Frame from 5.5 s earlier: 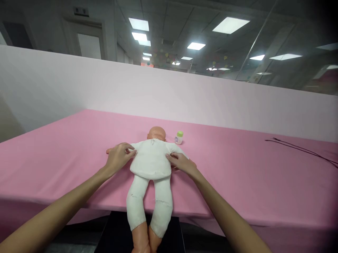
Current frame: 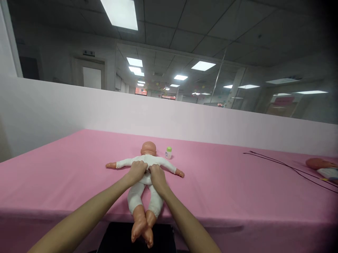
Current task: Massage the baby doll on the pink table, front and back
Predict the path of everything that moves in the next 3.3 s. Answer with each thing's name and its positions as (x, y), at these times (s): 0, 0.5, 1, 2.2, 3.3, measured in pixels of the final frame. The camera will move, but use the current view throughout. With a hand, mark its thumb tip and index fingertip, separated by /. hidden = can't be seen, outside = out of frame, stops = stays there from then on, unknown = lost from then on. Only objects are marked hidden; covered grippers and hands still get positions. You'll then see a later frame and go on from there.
right hand: (152, 170)/(149, 174) (154, 179)/(150, 183) (151, 160)/(152, 159) (151, 173)/(147, 174) (153, 176)/(152, 179)

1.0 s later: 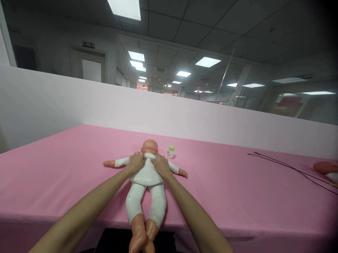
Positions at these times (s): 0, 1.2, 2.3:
left hand: (145, 157)/(143, 160) (141, 172)/(142, 176) unknown
right hand: (153, 158)/(154, 158) (153, 174)/(149, 174) (155, 177)/(153, 180)

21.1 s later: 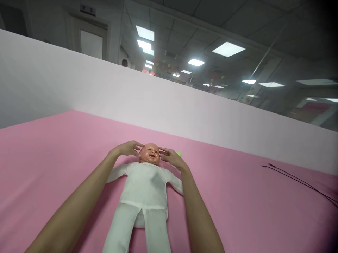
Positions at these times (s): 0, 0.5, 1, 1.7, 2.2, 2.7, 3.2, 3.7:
left hand: (143, 157)/(148, 147) (138, 154)/(136, 153) unknown
right hand: (158, 155)/(157, 148) (166, 164)/(168, 167) (177, 192)/(182, 197) (185, 184)/(187, 183) (175, 176)/(175, 166) (174, 181)/(170, 173) (169, 189)/(161, 180) (179, 177)/(176, 177)

